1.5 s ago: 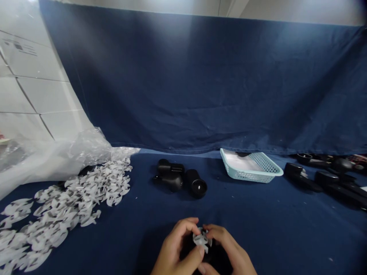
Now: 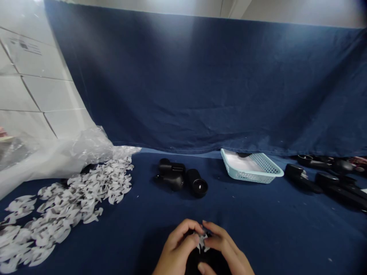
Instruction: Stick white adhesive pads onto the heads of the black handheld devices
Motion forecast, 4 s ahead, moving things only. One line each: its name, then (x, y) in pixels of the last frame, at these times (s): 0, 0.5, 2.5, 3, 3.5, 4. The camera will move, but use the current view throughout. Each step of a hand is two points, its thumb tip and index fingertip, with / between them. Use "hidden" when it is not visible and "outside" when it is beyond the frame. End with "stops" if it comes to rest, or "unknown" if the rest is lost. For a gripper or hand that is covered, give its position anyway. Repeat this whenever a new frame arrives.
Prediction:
black handheld device: (201, 254) (200, 256) (196, 257) (201, 262) (200, 254) (200, 255)
white adhesive pad: (202, 241) (201, 240) (199, 244) (203, 253) (203, 233) (201, 230)
left hand: (199, 236)/(202, 238) (198, 231)/(198, 226) (195, 226)/(196, 234) (194, 227)/(203, 235) (195, 230)/(198, 225) (193, 229)/(198, 224)
right hand: (203, 265)/(203, 244) (205, 263)/(201, 248) (203, 262)/(194, 262) (201, 272)/(197, 241) (211, 250)/(208, 234) (214, 249)/(198, 237)

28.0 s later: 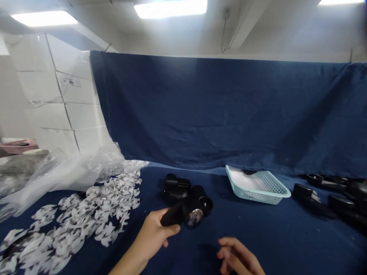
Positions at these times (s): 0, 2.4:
black handheld device: (183, 213) (201, 202)
left hand: (181, 226)/(181, 219) (175, 227)/(176, 238)

